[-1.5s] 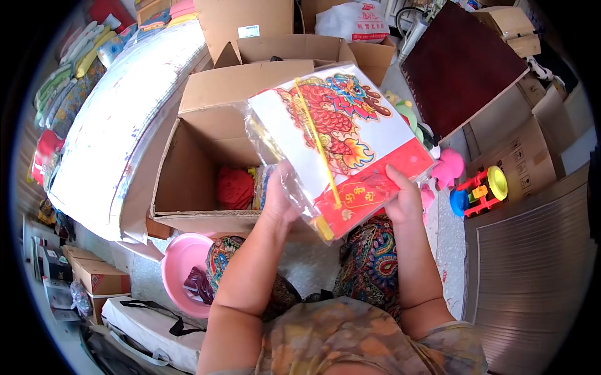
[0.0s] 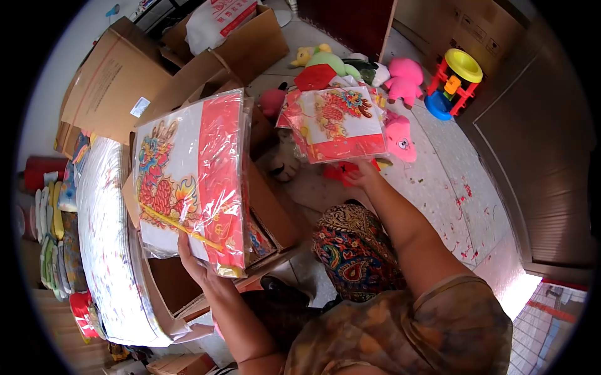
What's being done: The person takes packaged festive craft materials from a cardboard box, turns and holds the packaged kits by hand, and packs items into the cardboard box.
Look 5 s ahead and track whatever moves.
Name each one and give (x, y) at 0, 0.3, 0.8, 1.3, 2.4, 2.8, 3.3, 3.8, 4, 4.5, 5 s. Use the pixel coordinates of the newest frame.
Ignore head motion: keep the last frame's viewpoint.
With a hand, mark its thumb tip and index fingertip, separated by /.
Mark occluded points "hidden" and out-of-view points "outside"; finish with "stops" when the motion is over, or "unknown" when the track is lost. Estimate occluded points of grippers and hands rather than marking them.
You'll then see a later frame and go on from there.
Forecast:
stack of plastic-wrapped dragon craft kits: (193, 183) (194, 186) (197, 193) (201, 195) (211, 205) (227, 207) (230, 202) (220, 184) (219, 178) (199, 181) (202, 180)
plastic-wrapped dragon craft kit: (343, 123) (341, 120) (362, 110) (344, 54) (206, 198) (225, 201) (228, 197) (220, 183) (219, 176) (197, 179) (201, 179)
right hand: (351, 157)/(353, 159) (361, 141)/(360, 145) (396, 116)/(395, 116) (435, 77)/(425, 62) (288, 164)/(291, 168) (291, 178)/(285, 162) (290, 178)/(288, 155) (260, 180)/(253, 152) (276, 156)/(258, 150) (344, 144)/(344, 143) (353, 135)/(354, 137)

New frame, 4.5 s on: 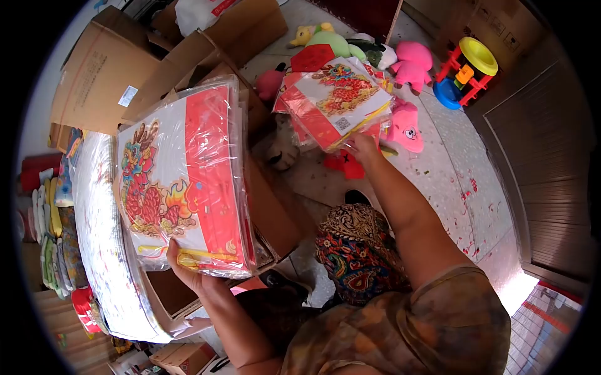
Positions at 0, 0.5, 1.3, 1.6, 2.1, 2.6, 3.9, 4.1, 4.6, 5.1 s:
stack of plastic-wrapped dragon craft kits: (186, 183) (189, 182) (193, 195) (187, 210) (180, 207) (179, 224) (207, 200) (205, 196) (195, 179) (185, 182)
plastic-wrapped dragon craft kit: (183, 181) (187, 181) (192, 194) (185, 208) hidden hidden hidden hidden hidden hidden
plastic-wrapped dragon craft kit: (336, 101) (340, 101) (380, 55) (111, 132) (170, 197) (185, 199) (208, 191) (206, 187) (193, 173) (180, 181)
left hand: (171, 242)/(178, 223) (173, 240)/(182, 220) (184, 232)/(192, 214) (183, 237)/(193, 214) (194, 239)/(195, 220) (178, 246)/(188, 220) (163, 270)/(181, 224) (172, 254)/(184, 220) (179, 242)/(188, 219) (177, 244)/(185, 226)
right hand: (347, 132)/(347, 131) (358, 123)/(358, 124) (405, 69)/(400, 61) (165, 210)/(122, 198) (209, 267)/(192, 255) (218, 180)/(227, 103) (275, 157)/(274, 141) (264, 164)/(257, 149) (246, 152)/(239, 141) (347, 130)/(348, 130)

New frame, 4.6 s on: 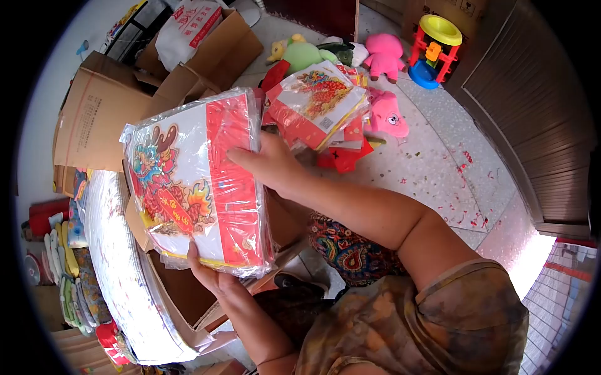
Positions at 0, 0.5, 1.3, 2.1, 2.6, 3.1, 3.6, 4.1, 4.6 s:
stack of plastic-wrapped dragon craft kits: (197, 185) (191, 195) (197, 195) (197, 203) (193, 223) (186, 229) (181, 244) (208, 235) (209, 231)
plastic-wrapped dragon craft kit: (195, 182) (187, 195) (193, 193) (196, 200) hidden hidden hidden hidden hidden
plastic-wrapped dragon craft kit: (316, 101) (316, 102) (323, 105) (347, 75) (171, 223) (172, 229) (181, 226) (209, 227) (206, 231)
left hand: (191, 244)/(197, 226) (189, 248)/(196, 234) (192, 244)/(199, 230) (194, 238)/(200, 225) (191, 242)/(197, 225) (189, 248)/(191, 232) (176, 263)/(181, 240) (180, 270)/(185, 253) (158, 291)/(170, 260)
right hand: (233, 152)/(227, 146) (330, 128)/(332, 128) (355, 127)/(362, 130) (353, 79)/(351, 68) (193, 234)/(177, 229) (204, 276)/(184, 266) (163, 175)/(152, 141) (219, 182)/(216, 172) (220, 190)/(213, 182)

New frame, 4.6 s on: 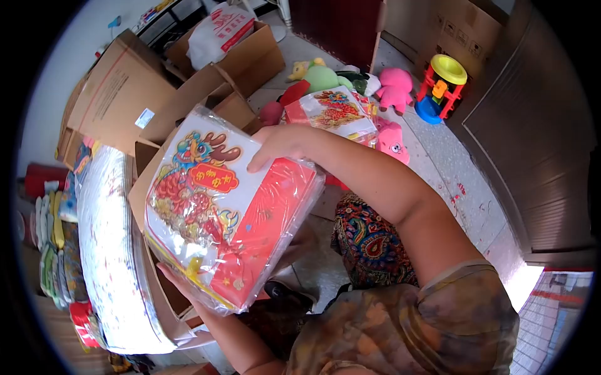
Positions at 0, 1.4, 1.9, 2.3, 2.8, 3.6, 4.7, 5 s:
stack of plastic-wrapped dragon craft kits: (228, 211) (208, 190) (210, 186) (213, 185) (216, 183) (212, 189) (219, 209) (232, 203)
plastic-wrapped dragon craft kit: (228, 208) (200, 187) (203, 182) (207, 182) (210, 181) (210, 186) hidden hidden
plastic-wrapped dragon craft kit: (333, 112) (332, 118) (339, 121) (356, 134) (367, 125) (150, 116) hidden hidden
smaller plastic-wrapped dragon craft kit: hidden hidden hidden hidden hidden hidden (212, 192) (231, 180)
left hand: (160, 262)/(178, 237) (189, 235)/(195, 230) (191, 231)/(198, 225) (195, 227)/(204, 221) (197, 226)/(206, 216) (208, 223)/(208, 211) (204, 227)/(211, 211) (203, 225)/(210, 209)
right hand: (252, 171)/(243, 165) (354, 140)/(354, 140) (370, 143)/(369, 145) (373, 150)/(374, 151) (389, 137)/(387, 133) (217, 125)/(217, 115) (229, 141)/(229, 119) (270, 119)/(272, 99)

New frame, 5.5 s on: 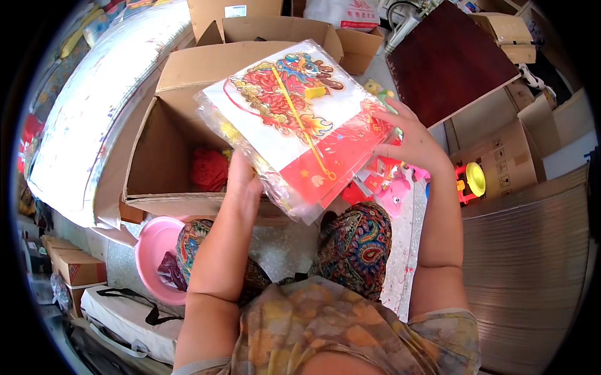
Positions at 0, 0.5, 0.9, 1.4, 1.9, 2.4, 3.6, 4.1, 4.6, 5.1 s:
stack of plastic-wrapped dragon craft kits: (294, 133) (279, 136) (274, 147) (272, 148) (304, 135) (324, 132) (311, 115) (308, 127) (245, 157) (224, 121)
plastic-wrapped dragon craft kit: hidden hidden hidden (276, 147) (305, 132) (323, 132) (312, 113) (309, 127) (250, 152) (225, 118)
smaller plastic-wrapped dragon craft kit: (302, 117) (298, 118) (301, 113) (307, 89) (355, 76) (364, 91) (370, 151) hidden hidden hidden
left hand: (254, 128)/(267, 123) (256, 131)/(269, 123) (257, 137)/(268, 128) (258, 138)/(269, 130) (259, 138)/(270, 132) (253, 137)/(266, 135) (239, 131)/(252, 127) (255, 148)/(265, 140) (245, 152)/(258, 145) (122, 150)/(138, 137)
right hand: (378, 154)/(376, 113) (319, 207)/(300, 158) (304, 197)/(294, 164) (357, 141)/(346, 130) (439, 111)/(428, 108) (428, 128)/(430, 119) (380, 176)/(382, 174) (401, 118)/(377, 116) (359, 144)/(352, 135) (289, 92)/(283, 91)

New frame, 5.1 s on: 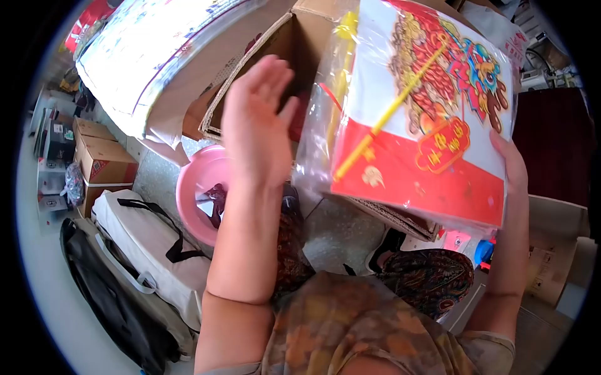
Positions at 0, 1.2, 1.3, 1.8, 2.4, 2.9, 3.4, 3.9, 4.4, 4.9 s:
stack of plastic-wrapped dragon craft kits: (413, 112) (322, 123) (320, 126) (315, 131) stops
plastic-wrapped dragon craft kit: (418, 111) (322, 121) (320, 124) (316, 130) stops
left hand: (251, 69)/(279, 58) (223, 98)/(253, 70) (223, 100)/(252, 71) (240, 112)/(263, 79) (281, 112)/(294, 80) (277, 108)/(292, 78) (285, 109)/(295, 80) (288, 106)/(289, 81) (295, 107)/(295, 84) (298, 101)/(320, 81)
right hand: (490, 133)/(475, 118) (341, 129)/(342, 123) (338, 132)/(339, 127) (336, 140)/(334, 139) (337, 150)/(342, 157) (378, 144)/(381, 123) (365, 151)/(367, 129) (360, 164)/(354, 149) (352, 160)/(350, 152) (343, 149)/(344, 136)

